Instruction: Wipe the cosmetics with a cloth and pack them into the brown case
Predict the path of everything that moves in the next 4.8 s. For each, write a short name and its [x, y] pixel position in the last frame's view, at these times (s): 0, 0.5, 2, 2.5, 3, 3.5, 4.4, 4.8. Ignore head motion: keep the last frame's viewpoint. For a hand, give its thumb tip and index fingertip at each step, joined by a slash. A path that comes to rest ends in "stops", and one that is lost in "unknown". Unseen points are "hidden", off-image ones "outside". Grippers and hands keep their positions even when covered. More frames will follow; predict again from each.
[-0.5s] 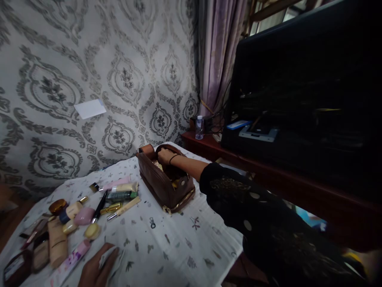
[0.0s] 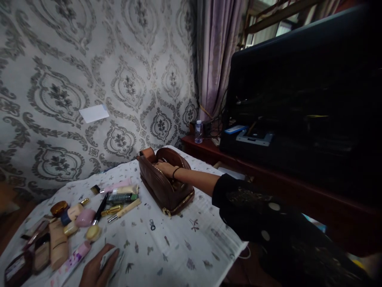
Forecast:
small white wiping cloth: [111, 259] [109, 258] hidden hidden hidden outside outside [87, 269]
square gold compact with glittery lid: [35, 229] [35, 229] hidden hidden [88, 234] [114, 265] stops
left hand: [116, 256]/[119, 251] [117, 250]/[117, 256] [34, 233]/[25, 233] [41, 232]/[20, 229] [84, 256]/[80, 228] outside/[95, 270] outside [87, 267]/[93, 256]
right hand: [157, 171]/[154, 173] [156, 170]/[154, 173] [124, 233]/[120, 238] [125, 233]/[121, 239] [118, 253]/[114, 219] [128, 278]/[111, 238] outside/[111, 240] [124, 280]/[113, 235]

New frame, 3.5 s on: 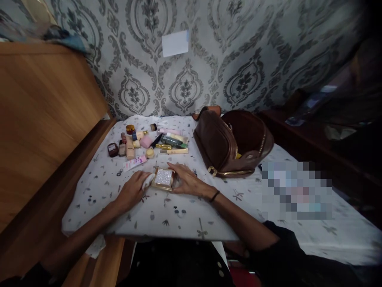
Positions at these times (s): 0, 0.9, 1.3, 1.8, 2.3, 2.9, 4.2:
small white wiping cloth: [147, 181] [147, 184] [148, 170] [152, 172] [151, 183] [151, 175] [171, 179]
square gold compact with glittery lid: [164, 179] [164, 179] [164, 178] [164, 176] [164, 176] [164, 177] [173, 180]
left hand: [147, 183]/[152, 174] [146, 188]/[148, 186] [148, 169]/[152, 166] [150, 171]/[157, 169] [149, 183]/[156, 182] [149, 177]/[155, 175] [171, 174]/[174, 179]
right hand: [170, 190]/[165, 163] [168, 199]/[165, 164] [169, 190]/[167, 162] [170, 189]/[168, 161] [170, 189]/[168, 161] [171, 189]/[170, 158] [170, 191]/[174, 153]

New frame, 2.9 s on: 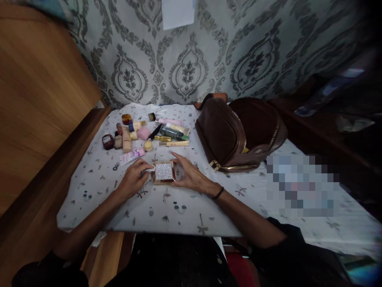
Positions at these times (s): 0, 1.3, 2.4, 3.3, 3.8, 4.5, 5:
small white wiping cloth: [150, 170] [171, 174] [151, 179] [153, 165] [172, 159] [171, 175] [167, 166]
square gold compact with glittery lid: [164, 172] [172, 175] [164, 173] [163, 173] [168, 173] stops
left hand: [147, 171]/[154, 169] [171, 168]/[174, 174] [146, 181]/[156, 184] [152, 163]/[159, 165] [168, 163]/[173, 167] [167, 179]/[174, 185] [162, 167]/[171, 170]

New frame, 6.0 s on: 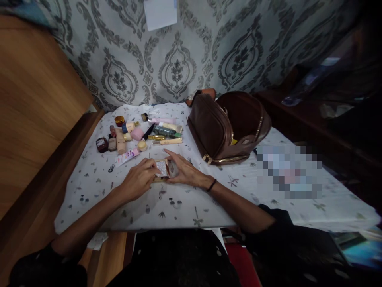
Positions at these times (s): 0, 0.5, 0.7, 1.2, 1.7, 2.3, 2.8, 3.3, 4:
small white wiping cloth: [157, 171] [155, 173] [153, 168] [150, 178] [147, 175] [166, 171] [149, 172] [137, 172] [132, 171]
square gold compact with glittery lid: [161, 170] [160, 169] [160, 170] [158, 170] [158, 170] [163, 171] [158, 170] [150, 168] [152, 162]
left hand: [152, 172]/[160, 175] [150, 174]/[159, 177] [149, 171]/[157, 172] [146, 175]/[156, 176] [144, 176]/[153, 175] [161, 173]/[168, 175] [146, 175]/[154, 172] [140, 169]/[145, 166] [133, 165]/[135, 163]
right hand: [166, 182]/[163, 149] [167, 182]/[163, 149] [166, 182]/[163, 150] [166, 182]/[162, 150] [166, 181]/[160, 156] [166, 183]/[164, 148] [165, 181]/[158, 158] [152, 176]/[154, 162] [160, 166]/[162, 163]

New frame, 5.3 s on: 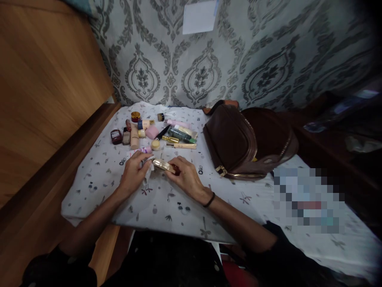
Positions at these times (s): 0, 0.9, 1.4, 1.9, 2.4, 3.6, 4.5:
small white wiping cloth: [149, 165] [152, 159] [172, 164] [161, 161] [154, 157] [170, 165] [153, 165]
square gold compact with glittery lid: [164, 166] [164, 165] [164, 164] [170, 166] [167, 165] [173, 169] [168, 167]
left hand: [150, 159]/[154, 157] [150, 161]/[157, 155] [168, 171]/[175, 164] [160, 162]/[165, 156] [154, 158]/[159, 155] [164, 171]/[173, 166] [154, 160]/[160, 158]
right hand: [168, 170]/[168, 170] [167, 171]/[166, 171] [166, 170]/[166, 170] [168, 171]/[166, 164] [169, 171]/[167, 165] [166, 175]/[162, 159] [166, 171]/[163, 164]

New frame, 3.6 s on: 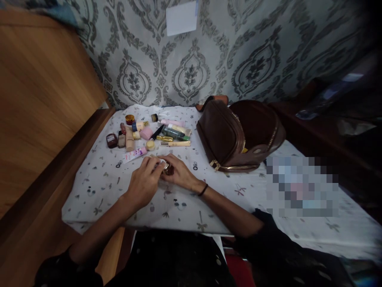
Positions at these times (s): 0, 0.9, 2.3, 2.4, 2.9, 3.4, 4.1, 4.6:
small white wiping cloth: [163, 163] [147, 165] [170, 163] [172, 165] [174, 174] [162, 162] [163, 165] [177, 162]
square gold compact with glittery lid: [167, 167] [161, 165] [163, 161] [161, 163] [163, 164] [170, 163] [174, 165] [177, 167]
left hand: [157, 170]/[165, 164] [147, 160]/[153, 157] [172, 172]/[175, 166] [173, 174]/[176, 168] [175, 185]/[175, 185] [159, 163]/[165, 162] [162, 160]/[164, 161] [175, 162]/[180, 163]
right hand: [161, 174]/[156, 159] [160, 169]/[157, 163] [157, 154]/[152, 159] [156, 159]/[150, 160] [159, 162]/[154, 156] [171, 156]/[166, 149] [178, 155]/[172, 150] [179, 154]/[172, 151]

